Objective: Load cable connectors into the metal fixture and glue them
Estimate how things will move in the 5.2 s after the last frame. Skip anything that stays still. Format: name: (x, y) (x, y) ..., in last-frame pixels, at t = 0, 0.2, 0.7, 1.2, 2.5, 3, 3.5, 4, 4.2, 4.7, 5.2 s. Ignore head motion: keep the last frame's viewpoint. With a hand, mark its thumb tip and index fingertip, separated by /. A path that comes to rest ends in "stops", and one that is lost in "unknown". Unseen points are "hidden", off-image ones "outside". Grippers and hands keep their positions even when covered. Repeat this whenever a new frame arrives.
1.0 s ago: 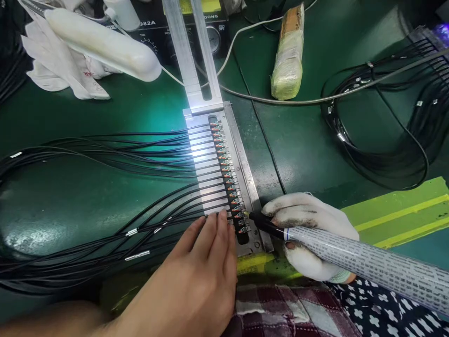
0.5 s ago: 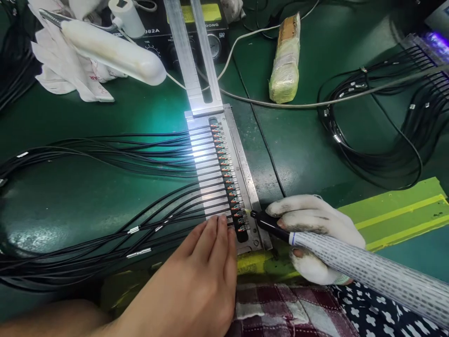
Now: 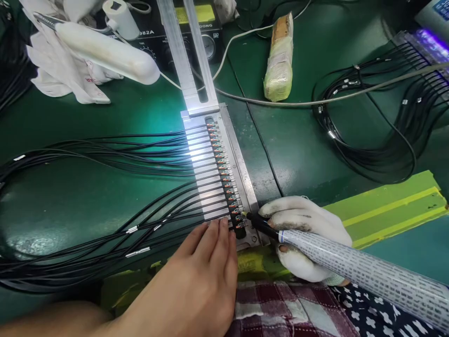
glue dispenser pen with patterned barrel and black tip: (348, 261) (347, 260) (349, 263) (349, 262) (343, 255) (353, 276) (353, 275) (353, 276) (352, 273) (352, 272) (363, 296)
left hand: (231, 276)/(238, 239) (231, 274)/(238, 237) (231, 271)/(238, 238) (234, 270)/(240, 236) (235, 271)/(239, 238) (238, 278)/(244, 243) (238, 286)/(244, 247) (237, 282)/(241, 246) (238, 279)/(242, 245) (239, 278)/(242, 243) (241, 291)/(247, 254)
right hand: (276, 241)/(270, 228) (274, 240)/(268, 227) (277, 243)/(271, 232) (279, 245)/(271, 233) (278, 240)/(274, 226) (280, 251)/(273, 239) (283, 251)/(275, 241) (282, 252)/(274, 241) (281, 251)/(273, 239) (281, 248)/(274, 236) (285, 267)/(279, 255)

